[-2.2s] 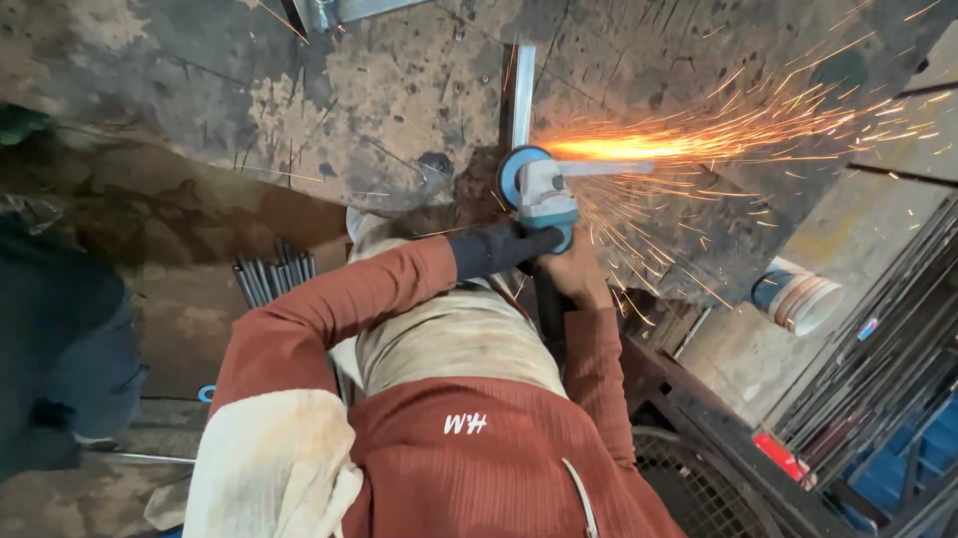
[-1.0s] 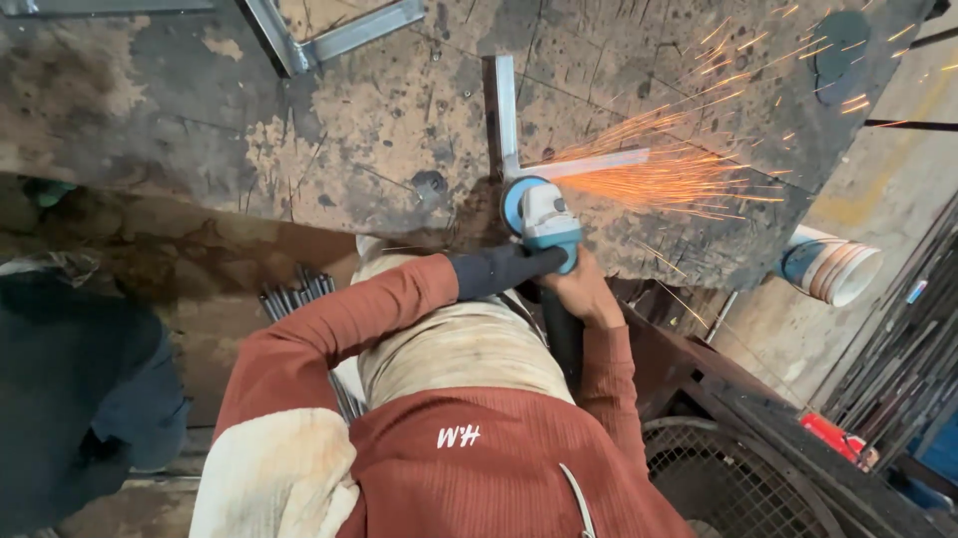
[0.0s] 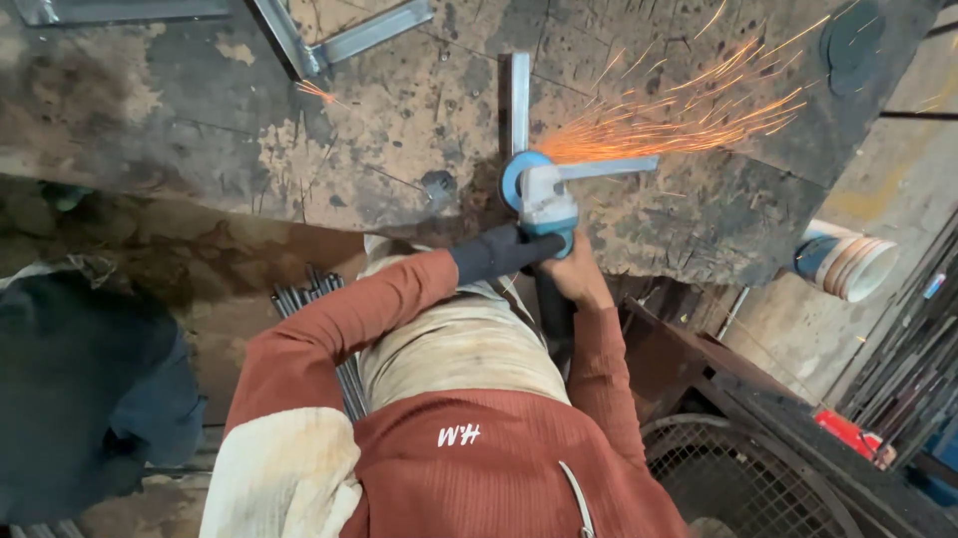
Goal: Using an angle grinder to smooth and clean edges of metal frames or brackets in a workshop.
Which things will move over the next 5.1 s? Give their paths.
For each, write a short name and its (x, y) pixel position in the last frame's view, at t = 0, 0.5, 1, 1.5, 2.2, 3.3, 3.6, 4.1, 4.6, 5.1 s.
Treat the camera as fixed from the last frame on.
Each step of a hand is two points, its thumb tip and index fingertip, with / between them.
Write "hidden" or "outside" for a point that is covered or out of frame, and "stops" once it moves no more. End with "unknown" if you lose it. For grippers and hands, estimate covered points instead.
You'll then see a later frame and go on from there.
blue and silver angle grinder: (551, 232) (555, 243) (553, 239) (565, 234) (557, 226) (606, 297) (603, 310) (595, 316) (590, 303) (594, 241)
L-shaped steel tube bracket: (519, 142) (519, 142) (519, 142) (519, 142) (519, 142) (537, 171) (536, 188) (594, 98) (590, 106) (576, 116)
left hand: (557, 248)/(553, 251) (561, 256)/(558, 260) (560, 254)/(561, 254) (568, 246)/(568, 243) (564, 242)/(569, 232) (534, 210)/(543, 199) (505, 91)/(528, 87) (534, 210)/(536, 164) (487, 164)/(479, 138) (509, 204)/(496, 171)
right hand: (533, 256)/(538, 232) (538, 264)/(548, 239) (535, 264)/(544, 235) (540, 252)/(553, 226) (535, 244)/(554, 216) (578, 297)/(588, 283) (578, 312)/(590, 300) (570, 318)/(580, 307) (568, 303)/(579, 295) (572, 243)/(591, 233)

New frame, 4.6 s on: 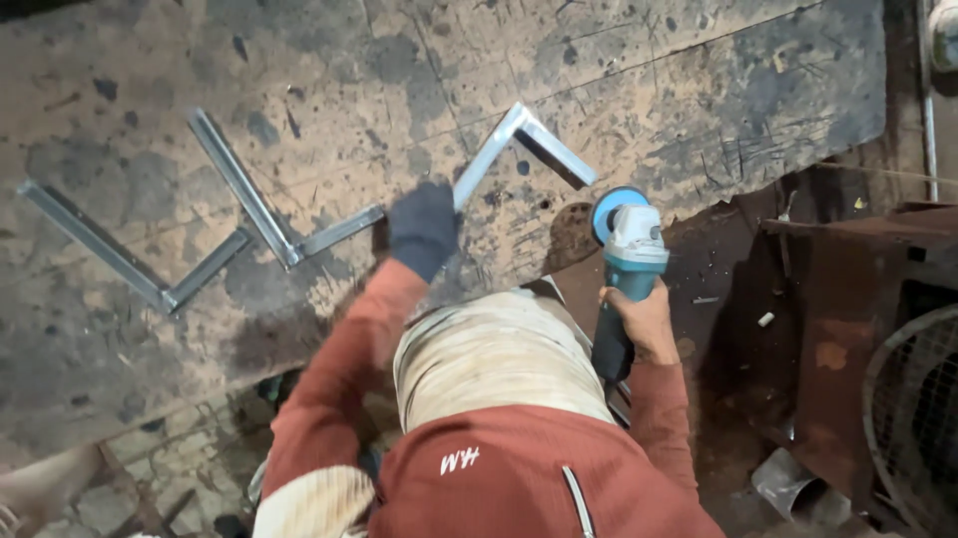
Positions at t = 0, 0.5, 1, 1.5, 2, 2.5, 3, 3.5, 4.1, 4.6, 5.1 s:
blue and silver angle grinder: (630, 276) (591, 222) (567, 208) (560, 208) (555, 206) (562, 210) (560, 210) (561, 215) (557, 209) (562, 217) (548, 207)
L-shaped steel tube bracket: (515, 118) (506, 135) (495, 156) stops
left hand: (464, 217)/(447, 202) (498, 238)/(473, 219) (525, 234)/(528, 239) (539, 226)/(547, 233) (535, 221)/(544, 226) (540, 219)/(550, 227) (543, 222)/(555, 229) (548, 230)/(555, 240) (545, 230)/(549, 238) (550, 235)/(552, 246) (537, 222)/(540, 234)
right hand: (606, 288)/(617, 275) (568, 237)/(588, 215) (545, 225)/(569, 197) (534, 221)/(558, 192) (530, 220)/(561, 190) (534, 222)/(567, 196) (538, 227)/(562, 195) (545, 238)/(564, 208) (540, 234)/(556, 199) (544, 245)/(561, 209) (535, 234)/(548, 196)

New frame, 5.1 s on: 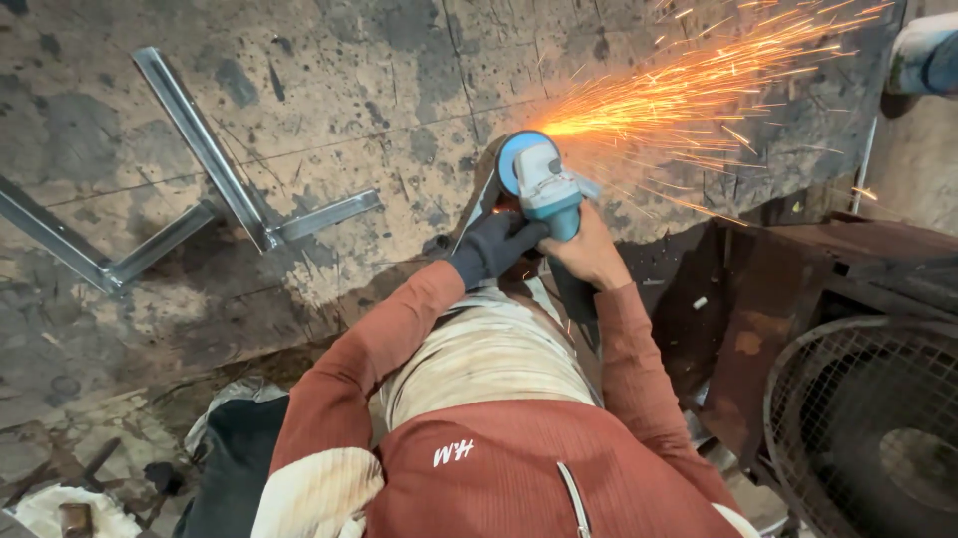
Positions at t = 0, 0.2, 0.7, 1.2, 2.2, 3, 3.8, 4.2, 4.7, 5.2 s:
blue and silver angle grinder: (557, 214) (559, 219) (574, 222) (571, 211) (570, 196) (620, 233) (749, 254) (720, 239) (660, 235) (656, 232)
L-shaped steel tube bracket: (493, 164) (493, 164) (493, 164) (493, 164) (493, 164) (516, 156) (522, 203) (554, 222) (543, 190) (541, 192)
left hand: (545, 230)/(542, 237) (546, 237)/(540, 246) (559, 240)/(559, 243) (559, 230)/(561, 241) (557, 212)/(554, 226) (524, 223)/(502, 195) (512, 234)/(509, 208) (546, 245)/(548, 224) (540, 210)/(528, 211) (543, 222)/(523, 214)
right hand: (541, 242)/(557, 201) (541, 250)/(558, 205) (556, 251)/(573, 216) (554, 241)/(570, 201) (556, 227)/(574, 188) (593, 249)/(609, 223) (728, 268)/(732, 244) (710, 256)/(712, 217) (660, 260)/(646, 218) (657, 255)/(637, 222)

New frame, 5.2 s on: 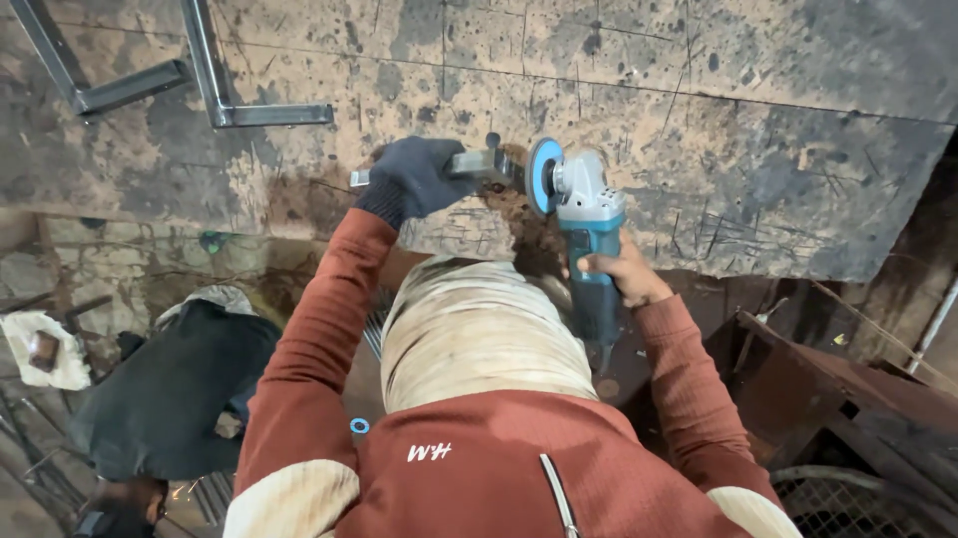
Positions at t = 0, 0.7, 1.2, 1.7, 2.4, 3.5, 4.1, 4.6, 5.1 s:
blue and silver angle grinder: (591, 242) (581, 261) (577, 262) (584, 259) (597, 243) (554, 191) (533, 189) (529, 186) (525, 186)
L-shaped steel tube bracket: (491, 163) (484, 183) (482, 191) (483, 191) (471, 151) (448, 150) stops
left hand: (471, 184)/(458, 172) (449, 188)/(445, 182) (450, 184)/(446, 184) (456, 188)/(449, 183) (444, 166)/(430, 161) (424, 164)/(412, 160) stops
right hand: (581, 264)/(579, 228) (575, 285)/(565, 237) (573, 285)/(562, 237) (583, 283)/(563, 253) (587, 269)/(583, 229) (538, 217)/(547, 169) (521, 213)/(519, 175) stops

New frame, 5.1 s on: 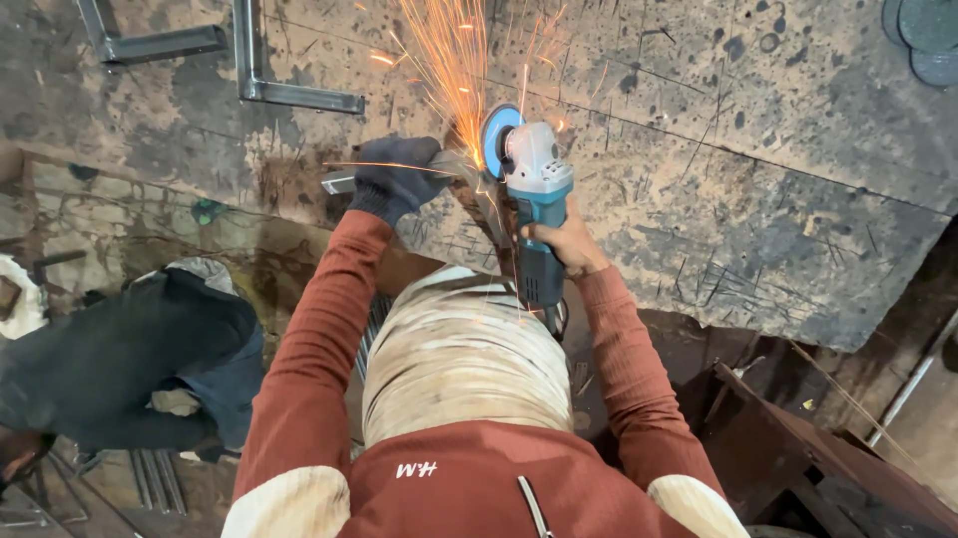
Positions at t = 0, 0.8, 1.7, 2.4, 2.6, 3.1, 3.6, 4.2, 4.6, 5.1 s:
blue and silver angle grinder: (539, 209) (540, 214) (554, 279) (544, 278) (544, 283) (549, 277) stops
L-shaped steel tube bracket: (464, 164) (463, 163) (463, 190) (455, 187) stops
left hand: (452, 171)/(431, 163) (455, 171)/(433, 163) (437, 192)/(430, 183) (438, 191)/(429, 181) (437, 194)/(424, 185) (433, 193)/(426, 184) (433, 193)/(425, 184) stops
right hand: (528, 230)/(536, 191) (529, 235)/(533, 202) (549, 295)/(540, 260) (540, 299)/(533, 254) (538, 304)/(527, 262) (545, 299)/(538, 260) stops

